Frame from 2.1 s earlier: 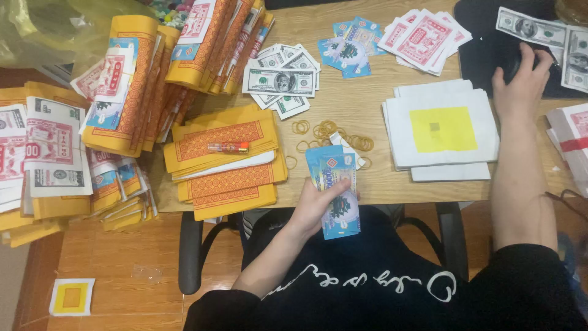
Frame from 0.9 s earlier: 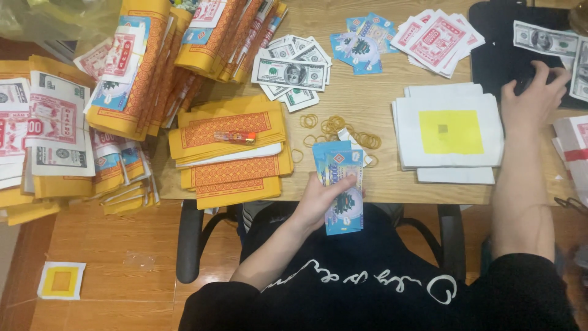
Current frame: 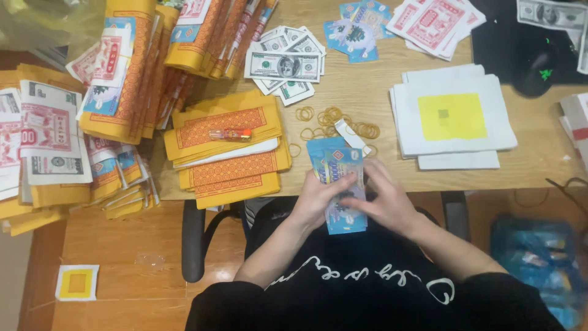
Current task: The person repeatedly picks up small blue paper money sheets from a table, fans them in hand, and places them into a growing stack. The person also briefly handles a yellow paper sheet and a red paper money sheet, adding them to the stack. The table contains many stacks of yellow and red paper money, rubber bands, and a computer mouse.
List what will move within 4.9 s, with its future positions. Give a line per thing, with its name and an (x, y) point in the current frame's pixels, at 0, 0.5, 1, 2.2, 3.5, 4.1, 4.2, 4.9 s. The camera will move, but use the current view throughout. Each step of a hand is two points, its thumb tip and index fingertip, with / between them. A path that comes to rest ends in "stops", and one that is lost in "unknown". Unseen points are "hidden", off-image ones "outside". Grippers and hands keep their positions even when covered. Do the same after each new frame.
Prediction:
stack of blue paper money: (338, 185) (327, 182) (328, 183) (328, 182) (344, 194) (314, 177) (303, 171) (317, 173)
small bunch of blue paper money: hidden (355, 176) (346, 183) (368, 176) (387, 175) (368, 152) (356, 144) (363, 26)
left hand: (357, 172)/(352, 167) (343, 162)/(338, 164) (350, 174)/(339, 159) (342, 165)/(338, 161) (355, 175)/(355, 164) (340, 165)/(327, 151) (324, 158)/(311, 147) (326, 155)/(331, 149)
right hand: (339, 200)/(348, 166) (351, 175)/(355, 168) (345, 186)/(348, 168) (359, 163)/(363, 157) (386, 176)/(366, 139) (371, 139)/(357, 118) (378, 129)/(376, 118) (387, 24)/(392, 27)

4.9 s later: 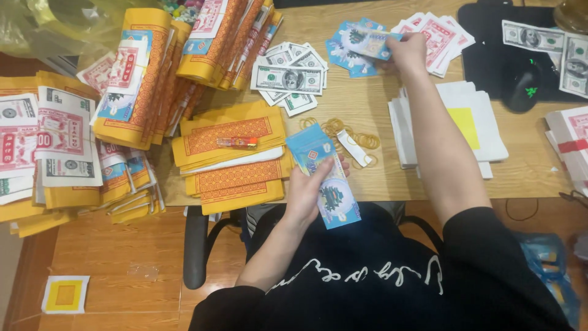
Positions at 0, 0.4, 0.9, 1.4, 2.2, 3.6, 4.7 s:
stack of blue paper money: (324, 177) (320, 181) (322, 180) (321, 183) (324, 183) (346, 194) (345, 196)
small bunch of blue paper money: hidden hidden (350, 173) (350, 180) (367, 178) (411, 162) (379, 167)
left hand: (333, 160)/(337, 155) (331, 160)/(323, 154) (336, 165)/(328, 155) (345, 171)/(334, 154) (344, 169)/(332, 156) (356, 175)/(357, 166) (356, 174)/(359, 168)
right hand: (388, 40)/(392, 43) (323, 182)/(324, 153) (349, 165)/(351, 160) (343, 173)/(346, 167) (353, 181)/(366, 136) (404, 153)/(396, 135) (353, 174)/(337, 152)

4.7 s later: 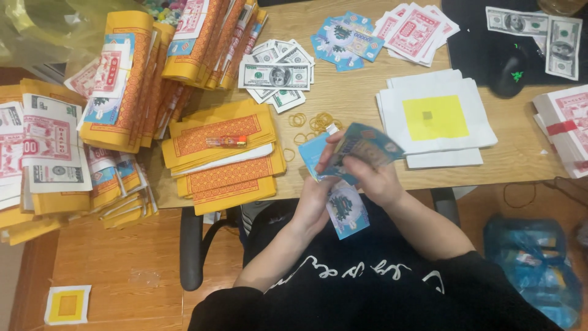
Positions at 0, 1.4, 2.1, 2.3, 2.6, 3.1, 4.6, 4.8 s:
stack of blue paper money: (334, 187) (326, 170) (320, 175) (316, 176) (315, 181) (314, 179) (321, 178) (322, 179)
small bunch of blue paper money: (360, 154) (355, 26) (351, 36) stops
small bunch of blue paper money: hidden hidden hidden (362, 163) (342, 177) (355, 177) (358, 169) (357, 173)
left hand: (344, 165)/(347, 158) (329, 154)/(337, 148) (324, 154)/(323, 148) (322, 155)/(326, 148) (339, 166)/(332, 154) (326, 156)/(326, 149) (330, 153)/(329, 148) (327, 149)/(331, 147)
right hand: (338, 163)/(322, 143) (366, 30)/(366, 23) (325, 164)/(323, 145) (360, 142)/(361, 134) (337, 168)/(339, 158) (344, 168)/(353, 141) (345, 154)/(357, 135) (344, 155)/(354, 141)

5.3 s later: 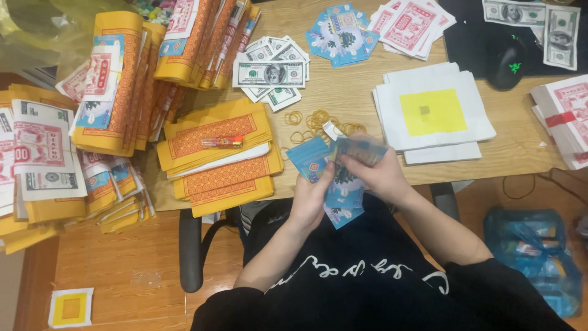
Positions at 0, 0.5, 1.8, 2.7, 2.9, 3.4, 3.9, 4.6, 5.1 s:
stack of blue paper money: (324, 182) (332, 187) (336, 190) (330, 188) (304, 176) (313, 169) (312, 168) (312, 170) (303, 168)
small bunch of blue paper money: (355, 167) (385, 150) (401, 139) (393, 146) (357, 136) (356, 18) (346, 29) stops
small bunch of blue paper money: hidden hidden hidden hidden hidden hidden hidden (355, 147) (334, 177)
left hand: (332, 155)/(334, 155) (351, 169)/(347, 163) (358, 182)/(350, 168) (350, 179)/(341, 165) (325, 163)/(312, 152) (309, 150)/(321, 140) (314, 149)/(325, 146) (311, 150)/(315, 146) (317, 158)/(314, 147)
right hand: (337, 160)/(343, 144) (385, 144)/(372, 115) (404, 136)/(389, 110) (386, 146)/(372, 128) (381, 129)/(383, 114) (382, 27)/(385, 28) unknown

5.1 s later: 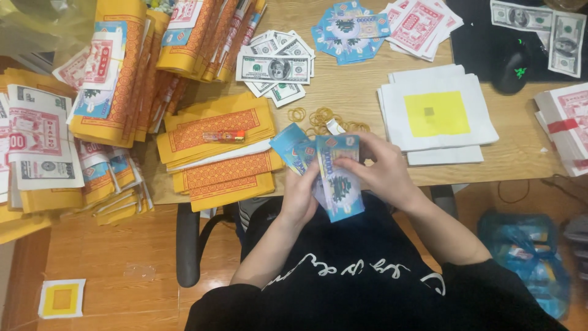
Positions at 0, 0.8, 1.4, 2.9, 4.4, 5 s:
stack of blue paper money: (308, 165) (304, 168) (314, 170) (316, 172) (332, 179) (329, 179)
small bunch of blue paper money: (340, 177) (336, 176) (373, 143) (371, 152) (387, 172) (370, 173)
left hand: (323, 156)/(319, 145) (332, 168)/(321, 148) (329, 160)/(324, 150) (343, 161)/(336, 149) (347, 166)/(343, 159) (338, 165)/(337, 158)
right hand: (335, 160)/(342, 134) (334, 171)/(336, 155) (378, 130)/(383, 116) (364, 138)/(350, 135) (352, 169)/(341, 168) (339, 177)/(330, 172)

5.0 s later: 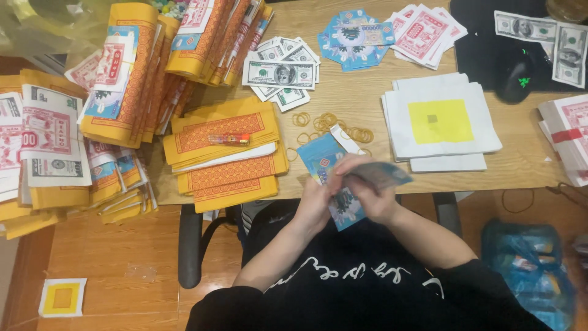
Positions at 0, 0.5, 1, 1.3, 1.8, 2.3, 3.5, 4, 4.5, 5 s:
stack of blue paper money: (333, 181) (276, 162) (301, 161) (309, 162) (312, 165) (291, 161) (300, 165) (305, 161) (306, 164) (310, 165)
small bunch of blue paper money: (375, 175) (337, 145) (368, 25) (355, 38) stops
small bunch of blue paper money: hidden hidden hidden hidden (346, 146) (333, 165) (350, 160) (344, 156) (339, 171) (355, 159)
left hand: (342, 168)/(342, 161) (303, 154)/(285, 141) (305, 146)/(309, 135) (318, 150)/(314, 140) (308, 146)/(313, 140) (318, 148)/(306, 136) (317, 146)/(310, 140) (327, 152)/(320, 141) (325, 157)/(317, 142) (330, 156)/(325, 141)
right hand: (344, 178)/(335, 174) (370, 133)/(365, 124) (388, 39)/(398, 40) (383, 42)/(383, 38) (342, 134)/(341, 123) (330, 160)/(342, 144) (339, 156)/(344, 145) (332, 153)/(341, 135) (326, 167)/(330, 153) (338, 156)/(342, 141)

